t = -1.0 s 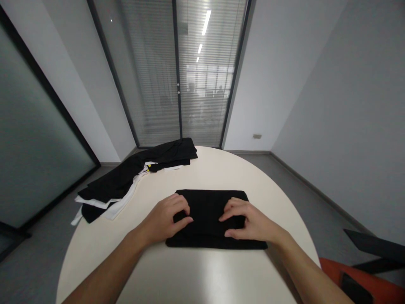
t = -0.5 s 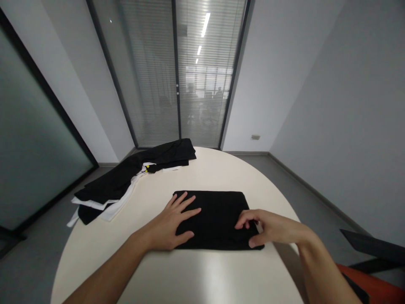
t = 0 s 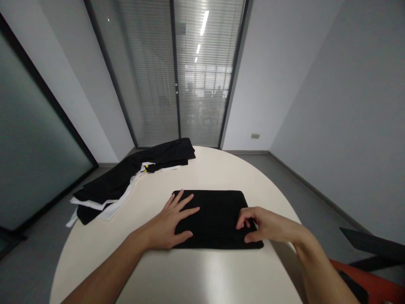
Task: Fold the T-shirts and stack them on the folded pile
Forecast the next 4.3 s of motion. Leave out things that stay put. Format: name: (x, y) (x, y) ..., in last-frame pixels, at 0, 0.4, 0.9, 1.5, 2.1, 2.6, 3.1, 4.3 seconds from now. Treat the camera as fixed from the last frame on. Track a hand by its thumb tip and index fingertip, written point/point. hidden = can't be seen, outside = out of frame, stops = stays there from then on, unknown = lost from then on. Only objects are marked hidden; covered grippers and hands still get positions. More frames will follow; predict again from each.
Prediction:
folded plain black T-shirt: (211, 219) (211, 219) (208, 218) (200, 214) (210, 219) (217, 217) (218, 215) (249, 178)
left hand: (189, 234)/(199, 209) (190, 235)/(199, 209) (181, 199)/(180, 187) (174, 203)/(177, 190) (186, 218)/(184, 200) (197, 244)/(204, 214) (200, 242)/(211, 214) (187, 225)/(193, 205)
right hand: (247, 242)/(238, 231) (247, 240)/(245, 242) (223, 255)/(221, 239) (230, 220)/(220, 217) (228, 201)/(243, 218) (227, 195)/(231, 198) (230, 199)/(229, 191) (228, 186)/(223, 174)

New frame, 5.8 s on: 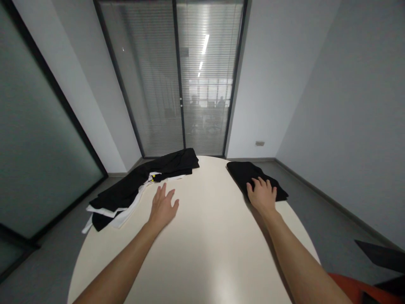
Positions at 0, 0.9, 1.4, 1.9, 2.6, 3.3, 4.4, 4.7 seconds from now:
black Nike T-shirt: (138, 177) (138, 177) (138, 176) (151, 182) (174, 203) (185, 227) (205, 234) (211, 235)
left hand: (176, 200)/(173, 191) (151, 189)/(146, 180) (150, 191)/(141, 181) (179, 200)/(186, 191) (196, 233)/(206, 228) (203, 236)/(209, 226) (208, 241)/(221, 228) (212, 244)/(220, 225)
right hand: (249, 184)/(253, 180) (228, 191)/(227, 188) (228, 191)/(227, 189) (228, 192)/(226, 190) (226, 192)/(225, 192) (219, 201)/(216, 198) (210, 198)/(211, 190) (216, 194)/(212, 190)

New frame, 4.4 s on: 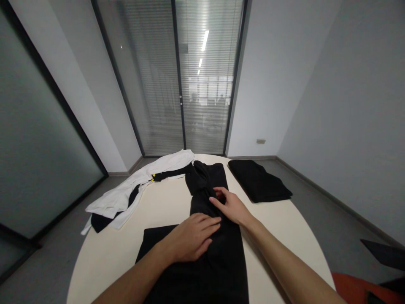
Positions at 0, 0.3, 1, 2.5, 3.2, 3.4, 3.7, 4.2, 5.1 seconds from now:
black Nike T-shirt: (207, 236) (213, 237) (235, 239) (207, 218) (202, 205) (209, 206) (209, 209) (208, 209) (205, 214)
left hand: (210, 243)/(224, 229) (215, 246)/(223, 226) (208, 227)/(214, 218) (182, 199)/(169, 183) (160, 188)/(150, 179) (164, 191)/(151, 179) (183, 204)/(185, 200) (189, 216)/(190, 219) (179, 195)/(177, 192)
right hand: (211, 198)/(213, 190) (218, 193)/(214, 189) (246, 180)/(252, 181) (231, 187)/(230, 182) (237, 182)/(234, 179) (243, 184)/(238, 181) (233, 190)/(227, 187) (237, 199)/(223, 194) (232, 199)/(230, 191)

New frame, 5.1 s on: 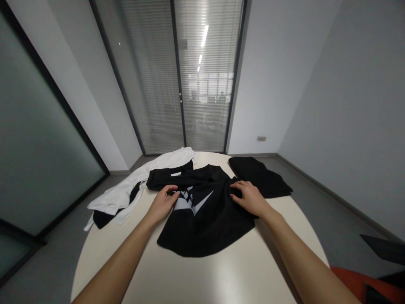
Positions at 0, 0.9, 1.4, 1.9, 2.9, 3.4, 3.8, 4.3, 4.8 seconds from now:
black Nike T-shirt: (206, 210) (203, 221) (205, 233) (204, 235) (205, 234) (205, 233) (205, 234) (207, 236) (207, 236)
left hand: (180, 192)/(178, 188) (169, 195)/(170, 188) (177, 199)/(172, 203) (179, 206)/(172, 193) (176, 203)/(168, 189) (178, 205)/(171, 187) (169, 192)/(166, 183) (168, 190)/(161, 199) (167, 187)/(168, 178)
right hand: (232, 195)/(230, 188) (225, 198)/(224, 191) (225, 235)/(222, 229) (225, 203)/(223, 195) (250, 181)/(256, 173) (231, 189)/(227, 185) (222, 200)/(219, 195) (226, 205)/(224, 196) (227, 204)/(224, 196)

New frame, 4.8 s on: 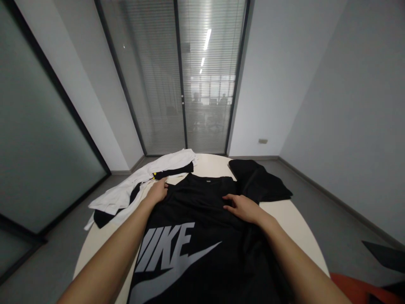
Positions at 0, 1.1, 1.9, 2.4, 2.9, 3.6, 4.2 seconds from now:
black Nike T-shirt: (206, 238) (204, 234) (197, 233) (198, 236) (201, 233) (200, 233) (202, 244)
left hand: (167, 188)/(168, 179) (185, 184)/(178, 175) (185, 185)/(183, 179) (189, 194)/(185, 184) unknown
right hand: (226, 207)/(223, 199) (221, 206)/(222, 193) (209, 185)/(220, 179) (213, 185)/(221, 179) (216, 185)/(219, 179) (216, 182)/(216, 184) (214, 201)/(216, 189)

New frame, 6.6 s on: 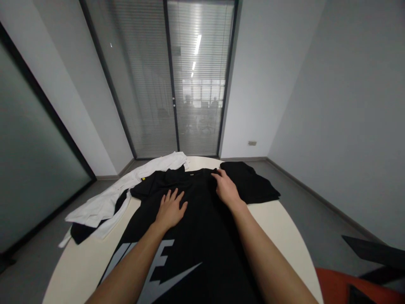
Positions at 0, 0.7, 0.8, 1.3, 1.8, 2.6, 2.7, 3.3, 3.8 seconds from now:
left hand: (186, 203)/(183, 192) (188, 205)/(183, 192) (188, 205)/(183, 193) (185, 204)/(182, 192) (185, 203)/(182, 192) (181, 206)/(178, 193) (180, 205)/(178, 194) (188, 211)/(186, 196) unknown
right hand: (221, 186)/(212, 175) (208, 189)/(214, 183) (208, 189)/(214, 182) (203, 194)/(209, 185) (208, 191)/(212, 183) (204, 195)/(211, 185) (206, 194)/(212, 185) (208, 200)/(210, 190) (211, 194)/(214, 187)

